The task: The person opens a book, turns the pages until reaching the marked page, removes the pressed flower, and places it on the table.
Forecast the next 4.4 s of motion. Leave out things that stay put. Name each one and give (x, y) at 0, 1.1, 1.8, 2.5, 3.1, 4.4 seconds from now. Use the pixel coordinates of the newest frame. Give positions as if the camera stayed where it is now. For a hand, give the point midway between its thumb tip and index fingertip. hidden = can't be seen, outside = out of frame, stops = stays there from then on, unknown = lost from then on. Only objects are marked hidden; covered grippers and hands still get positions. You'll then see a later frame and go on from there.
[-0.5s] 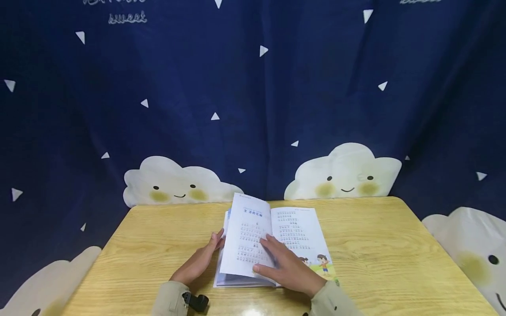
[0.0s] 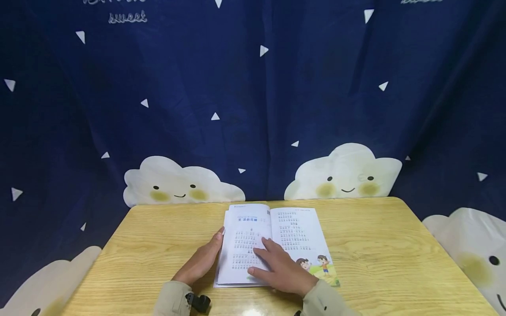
left hand: (224, 230) (251, 261) stops
right hand: (255, 259) (251, 269) (257, 267) (313, 264) (316, 261) (311, 257)

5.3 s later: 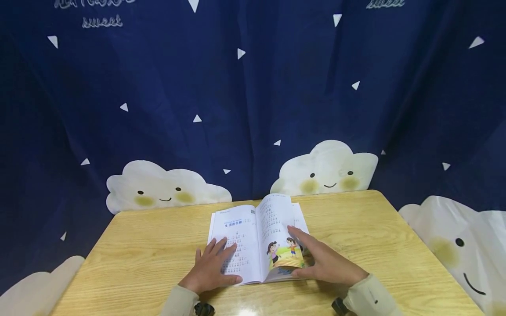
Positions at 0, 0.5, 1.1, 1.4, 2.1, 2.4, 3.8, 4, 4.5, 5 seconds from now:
right hand: (292, 249) (290, 249) (285, 228) (267, 233) (252, 246) (248, 249) (242, 256) (243, 255) (249, 248) (255, 245)

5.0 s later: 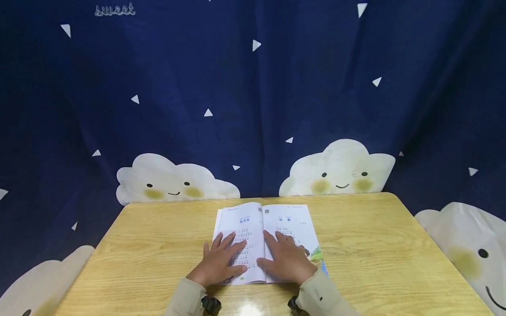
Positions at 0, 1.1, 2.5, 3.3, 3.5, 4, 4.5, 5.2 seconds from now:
illustrated children's book: (265, 243) (265, 243) (266, 243) (273, 250) stops
left hand: (248, 252) (248, 252) (248, 253) (257, 259) (258, 259) (261, 260) (249, 239) (226, 223)
right hand: (263, 245) (302, 261) (303, 238) (287, 249) (284, 245) (280, 246) (276, 244) (262, 255)

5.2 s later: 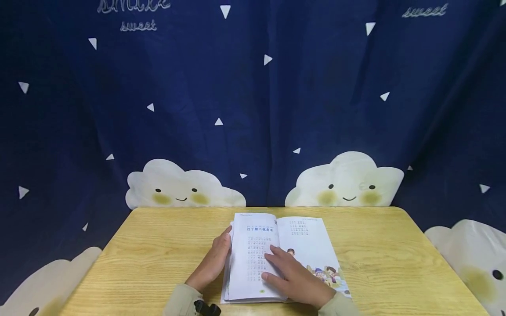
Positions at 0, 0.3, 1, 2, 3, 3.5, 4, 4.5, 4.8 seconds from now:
left hand: (232, 230) (244, 241) (260, 263) (263, 268) (261, 267) unknown
right hand: (267, 264) (263, 268) (262, 269) (287, 266) (321, 275) (320, 273) (320, 270) (321, 255) (314, 250)

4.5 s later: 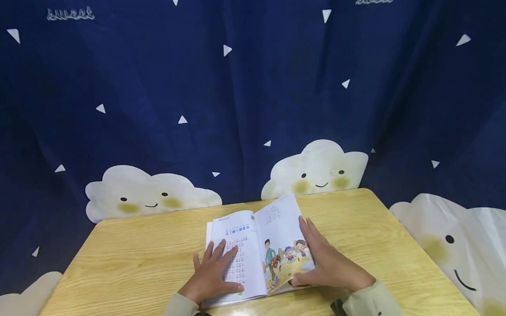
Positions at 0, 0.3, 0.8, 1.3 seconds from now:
right hand: (298, 245) (290, 241) (273, 250) (264, 258)

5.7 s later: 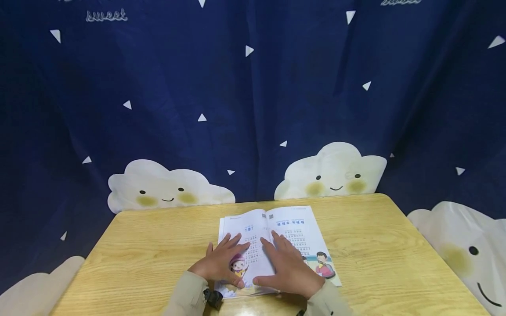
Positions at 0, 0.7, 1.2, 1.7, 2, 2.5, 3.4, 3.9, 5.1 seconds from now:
right hand: (260, 258) (303, 263) (308, 266) (309, 269) (309, 269) (309, 269) (302, 259) (300, 260) (296, 240)

